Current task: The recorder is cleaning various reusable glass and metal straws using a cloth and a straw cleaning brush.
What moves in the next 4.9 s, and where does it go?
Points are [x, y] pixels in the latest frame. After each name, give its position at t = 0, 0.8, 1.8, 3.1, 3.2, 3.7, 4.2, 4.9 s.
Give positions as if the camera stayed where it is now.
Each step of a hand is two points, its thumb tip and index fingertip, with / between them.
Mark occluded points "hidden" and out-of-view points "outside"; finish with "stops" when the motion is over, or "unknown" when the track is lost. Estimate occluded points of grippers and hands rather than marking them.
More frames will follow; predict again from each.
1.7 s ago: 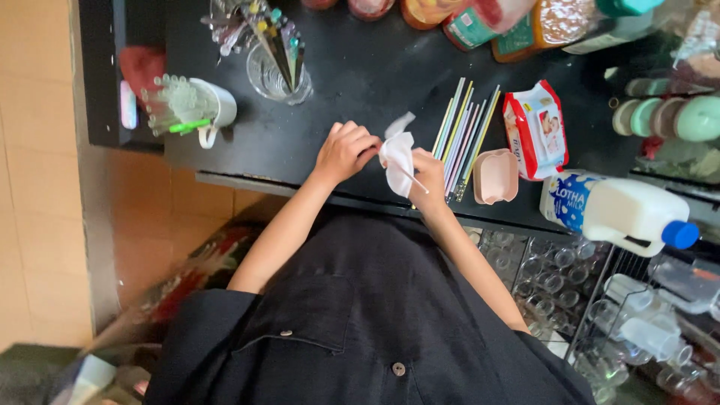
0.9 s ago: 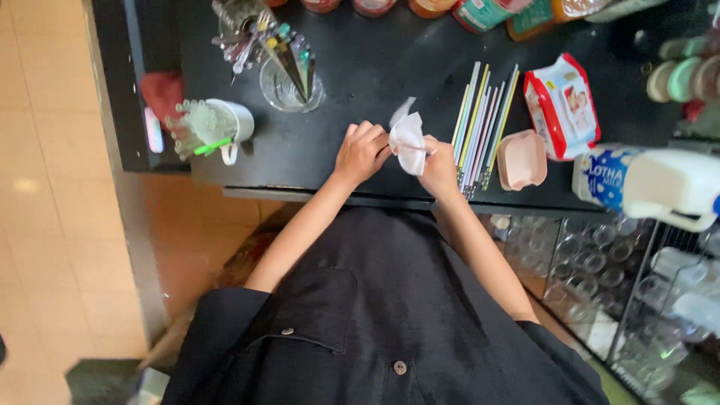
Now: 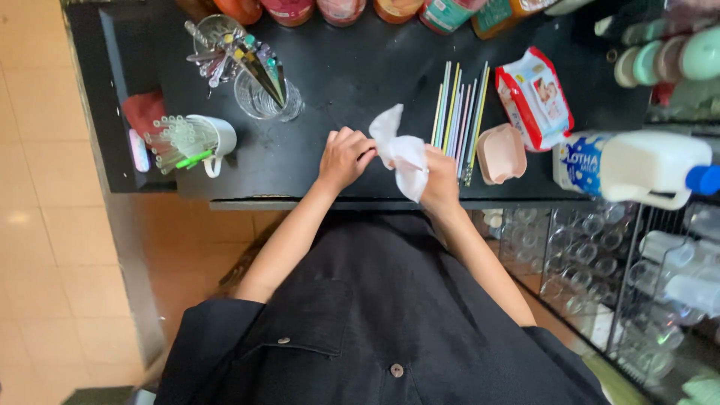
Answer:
white wet wipe: [402, 155] [453, 142] [424, 161] [467, 132] [449, 136] [413, 143] [546, 134] [421, 124]
pale pink straw: [396, 155] [430, 145] [406, 166] [443, 141] [431, 143] [405, 147] [408, 107] [446, 90]
left hand: [374, 151]/[371, 146] [400, 141]/[395, 139] [380, 155]/[377, 151] [410, 143]/[406, 140] [406, 145]/[404, 140] [385, 155]/[382, 151] [402, 165]/[390, 168] [264, 43]/[237, 13]
right hand: [398, 168]/[393, 159] [436, 154]/[436, 145] [412, 171]/[417, 161] [441, 142]/[454, 126] [430, 148]/[436, 136] [404, 154]/[402, 146] [537, 149]/[550, 137] [413, 140]/[414, 127]

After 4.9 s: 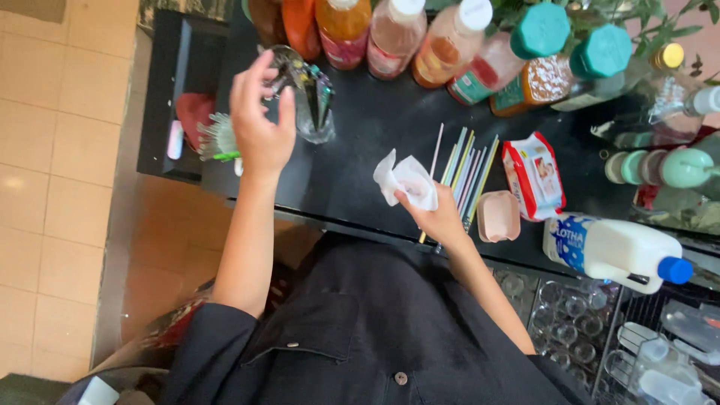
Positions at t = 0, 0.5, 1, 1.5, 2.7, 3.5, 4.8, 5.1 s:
white wet wipe: [406, 182] [362, 174] [406, 169] [414, 184] [397, 201] [448, 190] [415, 193] [405, 192]
light blue straw: hidden [179, 74] [401, 177] [401, 186] [391, 194] [430, 191] [398, 200] [406, 204]
left hand: [285, 88]/[269, 62] [123, 74]/[114, 67] [334, 172]/[330, 168] [387, 186]/[389, 180] [381, 186]/[383, 184] [413, 187]/[404, 182] [387, 198]/[382, 195] [400, 201]/[393, 193]
right hand: [397, 194]/[400, 184] [348, 189]/[352, 173] [397, 181]/[400, 170] [405, 193]/[405, 184] [386, 209]/[395, 199] [438, 203]/[440, 194] [400, 204]/[404, 196] [405, 204]/[403, 197]

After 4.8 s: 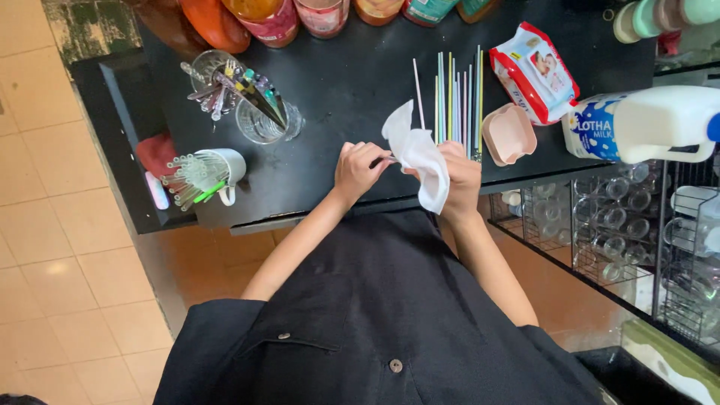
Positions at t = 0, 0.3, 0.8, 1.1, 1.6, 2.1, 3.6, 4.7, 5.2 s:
white wet wipe: [419, 155] [408, 150] [473, 147] [445, 144] [442, 151] [431, 155] [441, 114] [483, 48] [434, 83]
light blue straw: [403, 162] [420, 159] [475, 142] [478, 158] [444, 147] [428, 156] [495, 93] stops
black straw: hidden hidden hidden hidden hidden hidden [312, 69] [470, 84] [434, 93]
left hand: [391, 160]/[385, 159] [406, 158]/[396, 152] [430, 144]/[425, 141] [428, 142]/[422, 139] [414, 150]/[412, 145] [402, 157]/[397, 154] [289, 51]/[275, 49] [423, 146]/[416, 129] unknown
right hand: [406, 172]/[407, 163] [412, 163]/[407, 157] [465, 167]/[464, 157] [450, 154]/[440, 148] [434, 165]/[433, 157] [423, 170]/[424, 160] [433, 129]/[430, 115] [493, 59]/[474, 73] [439, 91]/[430, 85]

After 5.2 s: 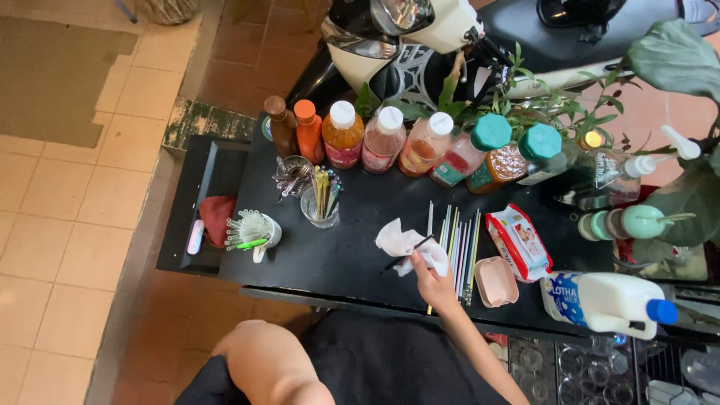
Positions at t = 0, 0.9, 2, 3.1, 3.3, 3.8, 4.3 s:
white wet wipe: [409, 246] [414, 250] [389, 269] [395, 263] [383, 266] [390, 283] [420, 276]
black straw: [408, 253] [409, 256] [386, 266] [391, 263] [380, 272] hidden hidden
left hand: [464, 354]/[483, 312] [393, 287]/[398, 262] [382, 270]/[386, 263] [385, 267]/[381, 261] [378, 270]/[379, 263] [376, 269]/[377, 265] [389, 266]/[390, 259]
right hand: [412, 252]/[407, 247] [414, 258]/[412, 252] [390, 276]/[386, 263] [390, 272]/[388, 261] [381, 270]/[380, 257] [388, 288]/[387, 279] [415, 284]/[412, 272]

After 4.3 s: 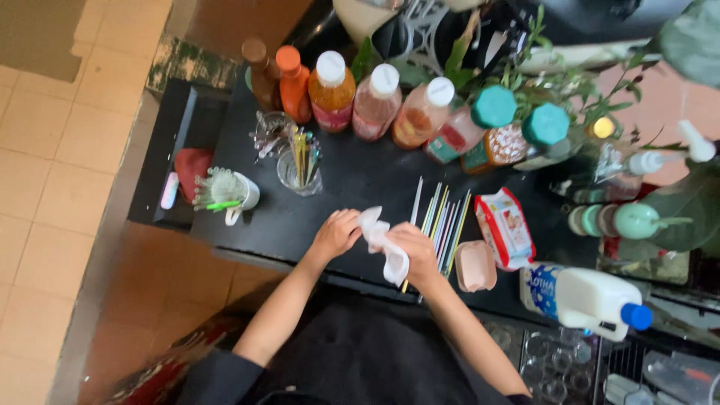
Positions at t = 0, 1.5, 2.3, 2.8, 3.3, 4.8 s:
white wet wipe: [384, 244] [369, 238] [412, 237] [407, 223] [350, 228] [414, 229]
black straw: hidden [359, 228] [383, 230] [387, 228] [346, 227] [431, 220]
left hand: [361, 230]/[362, 223] [357, 226]/[355, 222] [375, 227]/[372, 224] [347, 247]/[357, 245] [337, 245]/[329, 238] [381, 263]/[371, 255]
right hand: [378, 252]/[376, 239] [364, 241]/[363, 229] [399, 243]/[399, 233] [397, 234]/[398, 232] [342, 235]/[347, 226] [405, 234]/[410, 220]

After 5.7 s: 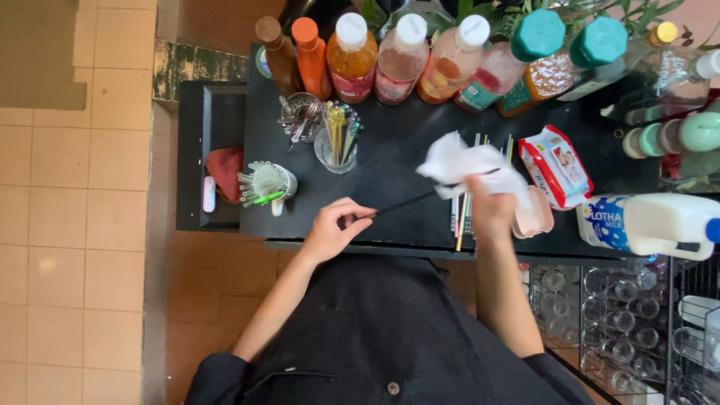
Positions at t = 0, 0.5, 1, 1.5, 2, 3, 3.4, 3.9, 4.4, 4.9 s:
white wet wipe: [468, 166] [443, 200] [566, 167] [490, 202] [417, 201] [423, 186] [510, 173] [491, 205] [447, 186] [402, 207]
black straw: [422, 197] [471, 195] [446, 217] hidden hidden hidden hidden hidden hidden hidden
lavender straw: hidden hidden hidden hidden hidden [446, 174] [474, 189] [480, 199] [452, 179] [428, 174]
left hand: [368, 222]/[373, 214] [428, 216]/[428, 210] [427, 225]/[426, 221] [448, 219]/[439, 210] [333, 122]/[327, 94] [390, 199]/[384, 197] [445, 215]/[446, 208] [444, 203]/[453, 194] [429, 214]/[421, 207] [401, 223]/[403, 212]
right hand: [471, 175]/[472, 169] [438, 209]/[437, 198] [568, 176]/[561, 175] [489, 204]/[482, 196] [414, 208]/[409, 198] [423, 192]/[418, 177] [499, 173]/[500, 162] [490, 198]/[484, 188] [456, 189]/[443, 179] [412, 214]/[399, 202]

